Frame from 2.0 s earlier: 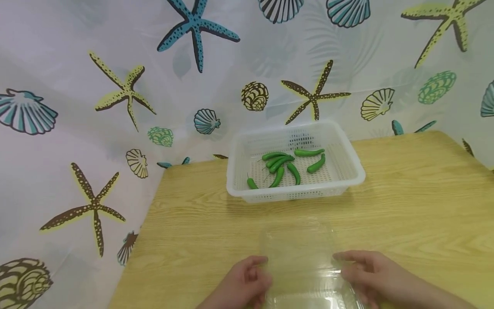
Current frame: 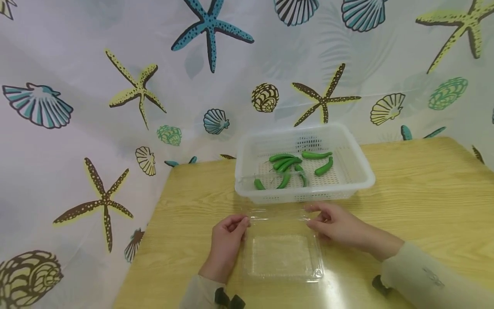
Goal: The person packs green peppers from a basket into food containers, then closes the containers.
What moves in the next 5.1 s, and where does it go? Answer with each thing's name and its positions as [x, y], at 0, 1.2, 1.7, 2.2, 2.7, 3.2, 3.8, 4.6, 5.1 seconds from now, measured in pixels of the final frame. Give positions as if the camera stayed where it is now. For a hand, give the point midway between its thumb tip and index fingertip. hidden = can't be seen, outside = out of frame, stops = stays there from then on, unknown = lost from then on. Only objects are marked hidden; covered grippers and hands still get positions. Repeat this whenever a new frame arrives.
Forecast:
clear plastic clamshell container: [281, 233] [280, 235] [279, 234] [278, 234] [277, 234] [278, 234] [276, 240] [264, 224] [265, 222]
green pepper: [316, 155] [316, 155] [311, 155] [311, 156] [309, 152] [288, 130] [263, 217] [261, 238] [260, 238]
right hand: [303, 213] [308, 130] [314, 151] [317, 160] [313, 153] [293, 139] [272, 217] [275, 236] [276, 237]

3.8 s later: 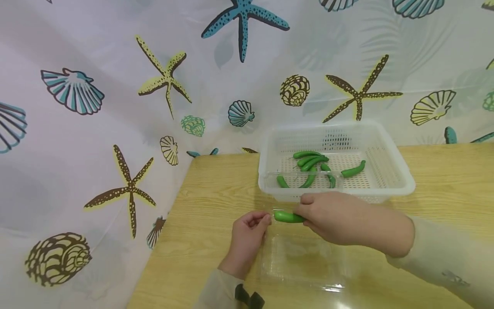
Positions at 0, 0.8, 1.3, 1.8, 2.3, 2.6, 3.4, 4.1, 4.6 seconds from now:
clear plastic clamshell container: [299, 241] [288, 224] [289, 222] [297, 254] [303, 233] stops
green pepper: [290, 217] [283, 237] [282, 238] [292, 234] stops
green pepper: [354, 171] [354, 171] [354, 171] [354, 171] [354, 171] [354, 171] [353, 173] [329, 128] [282, 195]
right hand: [300, 218] [300, 237] [300, 238] [289, 214] [328, 124] [343, 148] [352, 171] [329, 136] [291, 195]

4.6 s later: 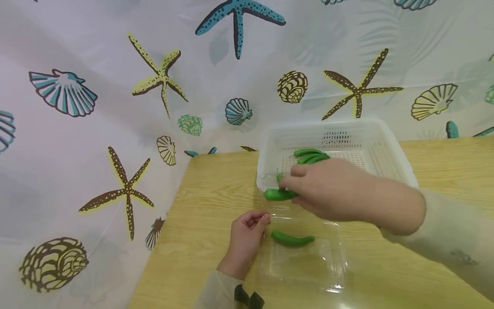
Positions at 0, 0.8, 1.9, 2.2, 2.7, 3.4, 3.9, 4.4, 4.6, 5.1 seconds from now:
clear plastic clamshell container: [302, 233] [287, 223] [288, 222] [286, 221] [301, 232] stops
green pepper: [281, 195] [285, 251] [283, 248] [282, 248] [292, 251] stops
right hand: [290, 195] [294, 248] [295, 247] [292, 244] [291, 152] [319, 148] [324, 158] stops

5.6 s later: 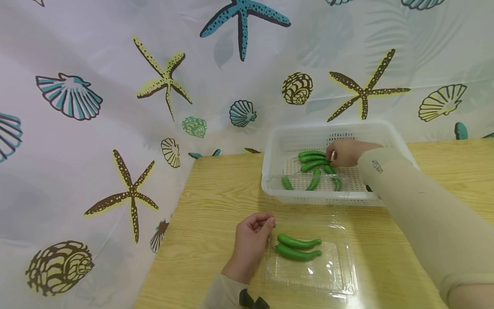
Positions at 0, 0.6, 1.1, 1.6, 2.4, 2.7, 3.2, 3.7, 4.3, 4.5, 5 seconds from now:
green pepper: [313, 164] [313, 162] [313, 162] [313, 150] [308, 170] [309, 225] [309, 264] [311, 272] [314, 274] stops
right hand: [327, 163] [330, 166] [330, 164] [329, 154] [332, 169] [333, 213] [330, 249] [332, 258] [336, 260] stops

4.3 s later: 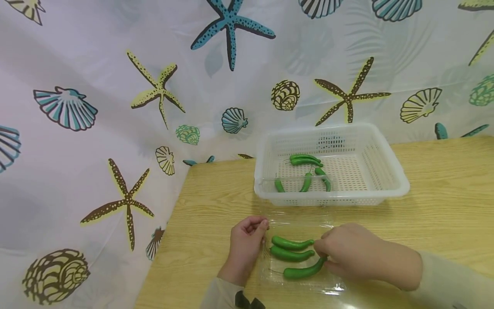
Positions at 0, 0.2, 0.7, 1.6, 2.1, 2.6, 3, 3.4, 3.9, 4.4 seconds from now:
right hand: [326, 258] [327, 257] [325, 260] [310, 165] [318, 147] [324, 171] stops

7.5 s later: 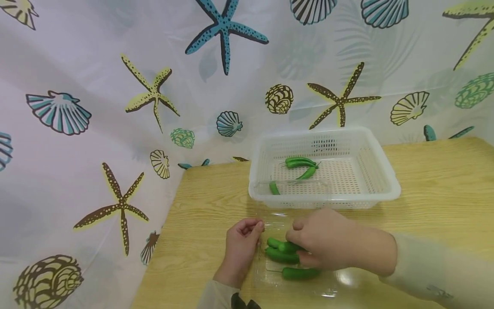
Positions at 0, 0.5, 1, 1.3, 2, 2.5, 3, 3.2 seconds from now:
clear plastic clamshell container: [283, 229] [290, 233] [291, 234] [291, 234] stops
green pepper: [290, 247] [291, 261] [292, 266] [292, 265] [305, 262] stops
right hand: [299, 243] [300, 256] [300, 258] [300, 259] [302, 179] [318, 161] [324, 184] [325, 189]

